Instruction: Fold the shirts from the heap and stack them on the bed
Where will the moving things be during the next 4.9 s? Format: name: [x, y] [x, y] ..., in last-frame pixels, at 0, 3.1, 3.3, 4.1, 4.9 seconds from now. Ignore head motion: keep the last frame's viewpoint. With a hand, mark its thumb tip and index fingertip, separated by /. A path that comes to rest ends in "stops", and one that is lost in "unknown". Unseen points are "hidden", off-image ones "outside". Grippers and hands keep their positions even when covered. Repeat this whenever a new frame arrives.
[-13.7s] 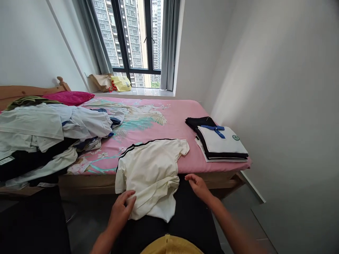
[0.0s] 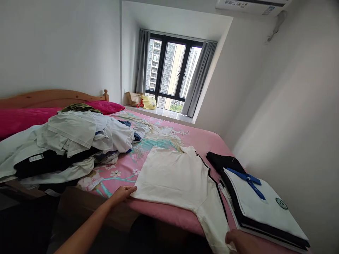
cream T-shirt with black trim: [174, 180] [163, 171] [164, 171] [171, 171] [168, 171]
right hand: [229, 245]/[222, 238] [207, 223]/[203, 222] [204, 236]/[202, 241] [214, 235]/[212, 242] [213, 242]/[212, 253]

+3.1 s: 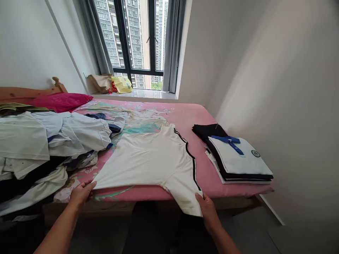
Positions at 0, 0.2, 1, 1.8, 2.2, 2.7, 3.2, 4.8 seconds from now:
cream T-shirt with black trim: [148, 159] [149, 159] [155, 159] [153, 159] [151, 160] [148, 159] [146, 159] [148, 149]
right hand: [196, 194]/[193, 192] [195, 204]/[194, 208] [203, 202]/[202, 208] [203, 206]/[203, 215] [200, 211]/[204, 216] [195, 158]/[197, 162] unknown

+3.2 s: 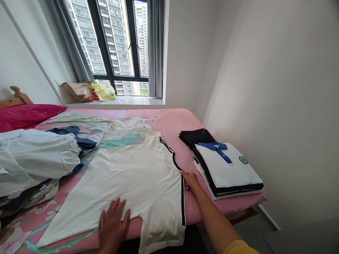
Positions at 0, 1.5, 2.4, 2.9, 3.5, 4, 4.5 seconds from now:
cream T-shirt with black trim: [123, 182] [128, 167] [127, 171] [126, 172] [127, 174] [125, 175] [125, 172]
left hand: [127, 211]/[125, 200] [149, 150]/[150, 154] [154, 157]/[156, 154] [154, 157]/[156, 155] [154, 158]/[156, 154] [154, 159]/[156, 154] [135, 150]/[136, 149]

